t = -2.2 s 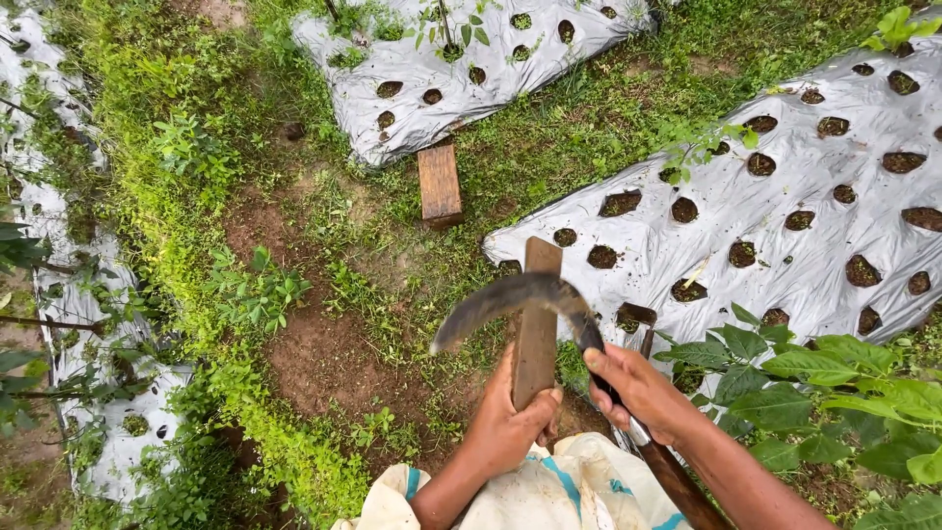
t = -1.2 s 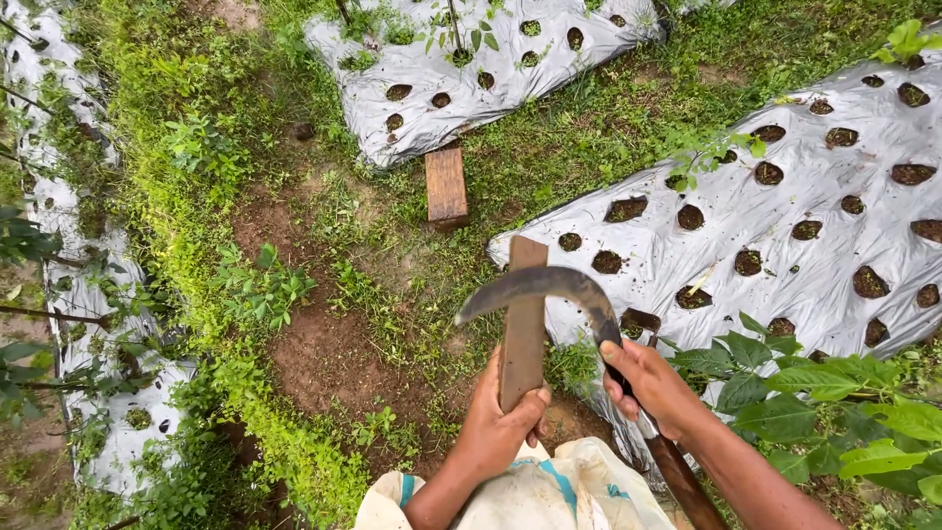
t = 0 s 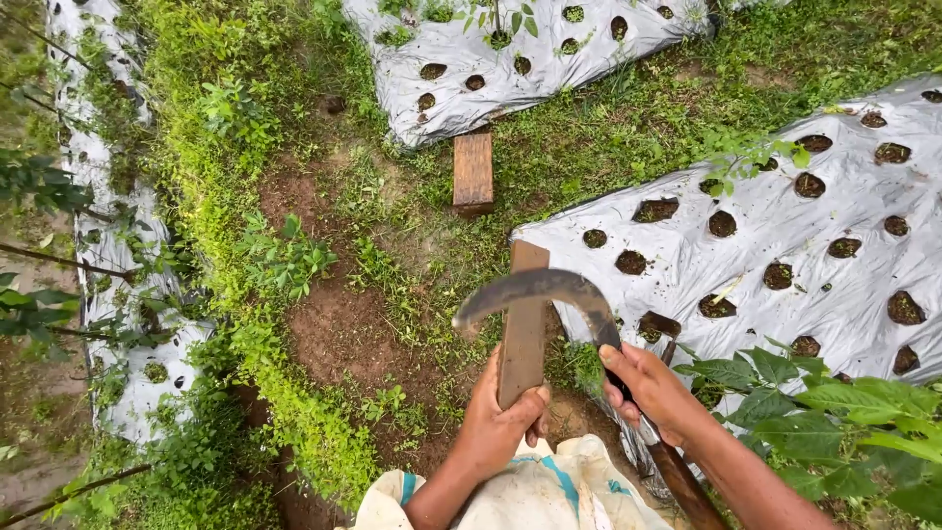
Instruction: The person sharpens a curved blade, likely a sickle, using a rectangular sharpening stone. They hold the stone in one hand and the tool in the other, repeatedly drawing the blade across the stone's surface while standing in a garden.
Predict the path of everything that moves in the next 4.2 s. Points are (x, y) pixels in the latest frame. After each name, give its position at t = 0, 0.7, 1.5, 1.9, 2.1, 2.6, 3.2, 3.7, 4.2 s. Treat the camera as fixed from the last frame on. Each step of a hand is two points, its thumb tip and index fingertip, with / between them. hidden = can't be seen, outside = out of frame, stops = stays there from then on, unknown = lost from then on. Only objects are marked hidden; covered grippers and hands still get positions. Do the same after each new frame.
curved sickle with wooden handle: (605, 331) (632, 334) (641, 332) (639, 345) (649, 327) stops
rectangular brown sharpening stone: (524, 327) (510, 339) (513, 341) (505, 335) (530, 341) (529, 341) (529, 340) (525, 338) (512, 335)
left hand: (541, 392)/(526, 333) (534, 407)/(519, 353) (539, 408)/(522, 353) (534, 402)/(516, 348) (552, 414)/(526, 350) (552, 414)/(528, 350) (551, 409)/(530, 350) (547, 409)/(523, 347) (539, 404)/(516, 343)
right hand: (604, 350)/(606, 375) (629, 356)/(633, 374) (638, 356)/(641, 377) (642, 367)/(648, 390) (646, 352)/(649, 379) (642, 354)/(643, 373) stops

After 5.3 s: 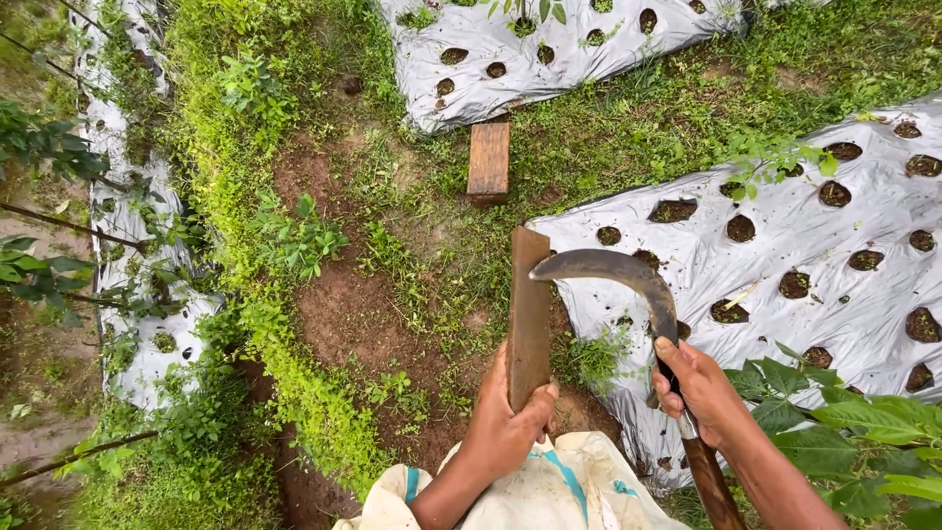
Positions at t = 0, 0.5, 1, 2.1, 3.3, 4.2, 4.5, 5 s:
curved sickle with wooden handle: (664, 321) (661, 320) (653, 317) (616, 327) (588, 301) (606, 320) (590, 321) (606, 298)
rectangular brown sharpening stone: (530, 318) (526, 318) (528, 314) (526, 312) (552, 318) (542, 310) stops
left hand: (550, 389)/(536, 329) (548, 391)/(533, 331) (550, 385)/(530, 328) (549, 380)/(532, 323) (567, 391)/(557, 334) (563, 376)/(545, 317) (563, 383)/(545, 325) (562, 386)/(543, 328)
right hand: (659, 343)/(653, 356) (656, 346)/(649, 357) (648, 342)/(648, 364) (620, 350)/(617, 368) (588, 322)/(591, 341) (611, 340)/(614, 364) (592, 340)/(598, 363) (608, 320)/(610, 345)

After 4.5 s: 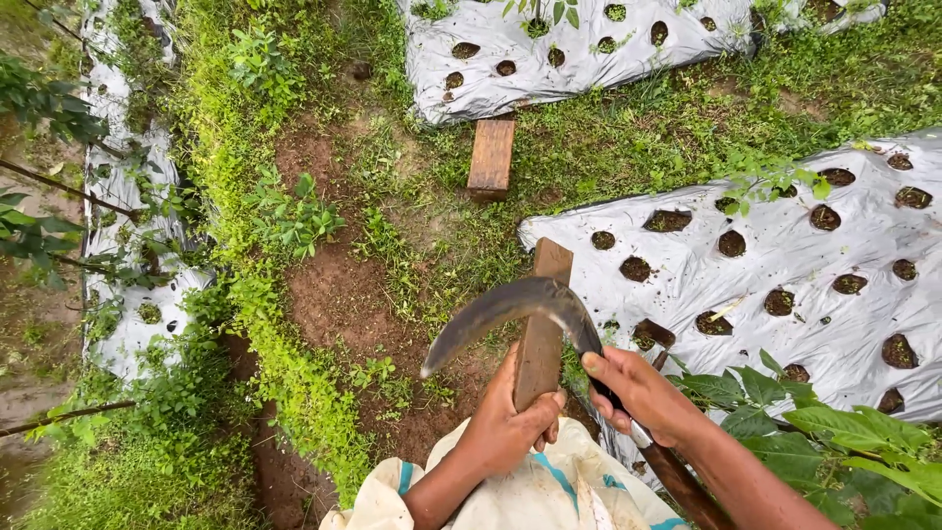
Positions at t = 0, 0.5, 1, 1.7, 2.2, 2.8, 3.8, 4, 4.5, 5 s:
curved sickle with wooden handle: (586, 339) (604, 317) (589, 325) (610, 335) (580, 317) (614, 336) (651, 327) (652, 314) (636, 304) (626, 310)
rectangular brown sharpening stone: (543, 328) (538, 329) (548, 331) (519, 318) (544, 324) (530, 325) (518, 312) (523, 308) (522, 302) (529, 311)
left hand: (557, 399)/(542, 340) (555, 402)/(539, 342) (561, 406)/(549, 344) (537, 386)/(529, 343) (558, 400)/(549, 340) (547, 396)/(535, 343) (537, 384)/(523, 322) (543, 384)/(527, 322) (543, 379)/(527, 318) (550, 383)/(529, 319)
right hand: (587, 358)/(591, 381) (604, 339)/(605, 364) (589, 346)/(591, 366) (613, 356)/(611, 377) (582, 340)/(579, 355) (617, 358)/(616, 380) (648, 350)/(644, 370) (646, 338)/(638, 350) (633, 328)/(631, 350) (624, 333)/(624, 357)

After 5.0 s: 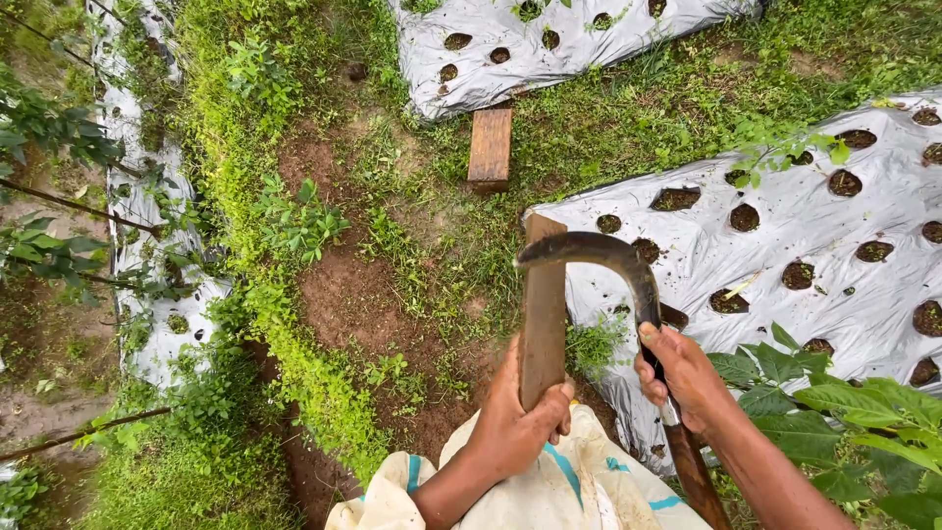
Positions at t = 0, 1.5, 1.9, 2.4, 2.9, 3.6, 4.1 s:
curved sickle with wooden handle: (646, 305) (607, 314) (647, 298) (654, 305) (620, 299) (606, 326) (652, 324)
rectangular brown sharpening stone: (543, 311) (534, 309) (523, 297) (520, 299) (556, 306) (549, 310) (523, 296)
left hand: (566, 385)/(544, 319) (552, 380)/(535, 322) (541, 374)/(522, 307) (544, 370)/(530, 317) (572, 385)/(560, 325) (565, 382)/(550, 319) (546, 370)/(533, 311)
right hand: (644, 329)/(645, 353) (611, 334)/(613, 357) (647, 322)/(651, 346) (651, 330)/(653, 349) (618, 323)/(623, 349) (610, 348)/(607, 365) (651, 347)/(650, 364)

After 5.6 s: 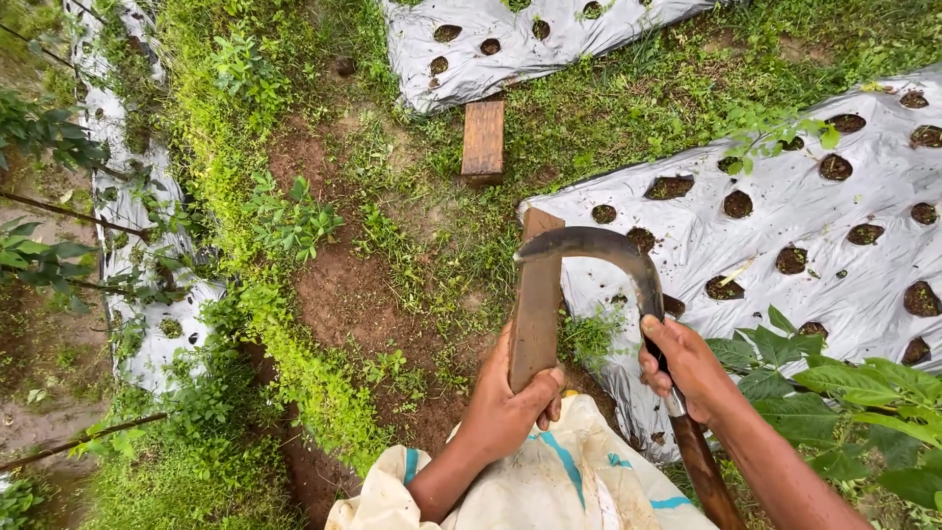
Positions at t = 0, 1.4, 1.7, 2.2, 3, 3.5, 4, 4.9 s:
curved sickle with wooden handle: (649, 299) (624, 321) (595, 317) (679, 315) (648, 425) (646, 421) (612, 386) (608, 356)
rectangular brown sharpening stone: (537, 300) (538, 297) (558, 307) (525, 304) (528, 329) (517, 327) (525, 325) (510, 318)
left hand: (555, 376)/(536, 308) (558, 371)/(540, 307) (570, 384)/(561, 325) (541, 376)/(531, 319) (513, 385)/(523, 362) (495, 389)/(511, 356) (512, 394)/(524, 355) (505, 389)/(512, 346)
right hand: (646, 322)/(647, 343) (625, 344)/(624, 367) (600, 340)/(600, 364) (677, 337)/(675, 356) (651, 386)/(666, 390) (642, 376)/(666, 390) (613, 353)/(625, 359) (612, 331)/(624, 334)

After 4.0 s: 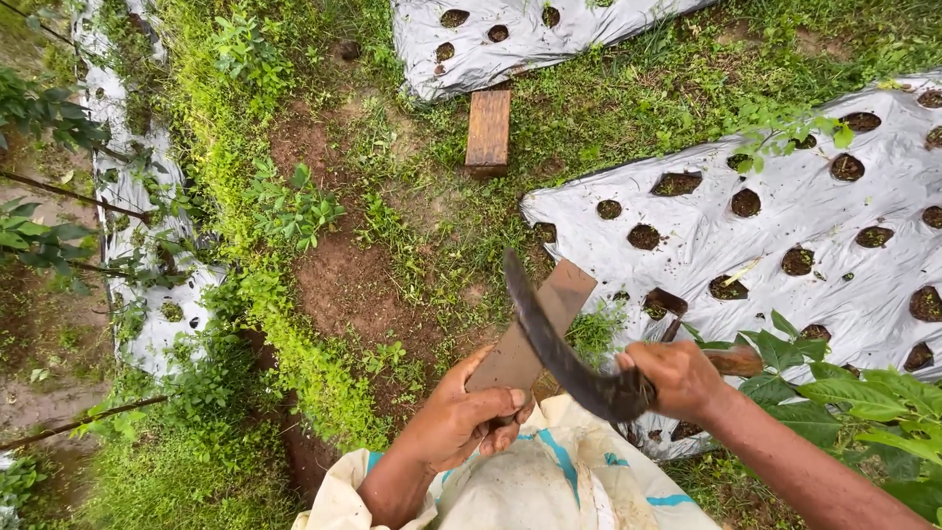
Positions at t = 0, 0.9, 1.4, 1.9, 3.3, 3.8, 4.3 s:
curved sickle with wooden handle: (612, 397) (610, 367) (640, 441) (628, 451) (635, 445) (643, 469) (608, 386)
rectangular brown sharpening stone: (531, 333) (516, 324) (501, 321) (514, 319) (495, 325) (497, 314) (523, 327)
left hand: (515, 400)/(528, 362) (508, 395)/(516, 352) (490, 386)/(500, 348) (508, 392)/(515, 354) (491, 391)/(499, 350) (504, 387)/(507, 346) (522, 399)/(528, 348)
right hand: (615, 365)/(627, 371) (615, 343)/(627, 346) (633, 393)/(650, 402) (628, 389)/(649, 409) (624, 403)/(644, 411) (636, 403)/(656, 418) (607, 363)/(625, 370)

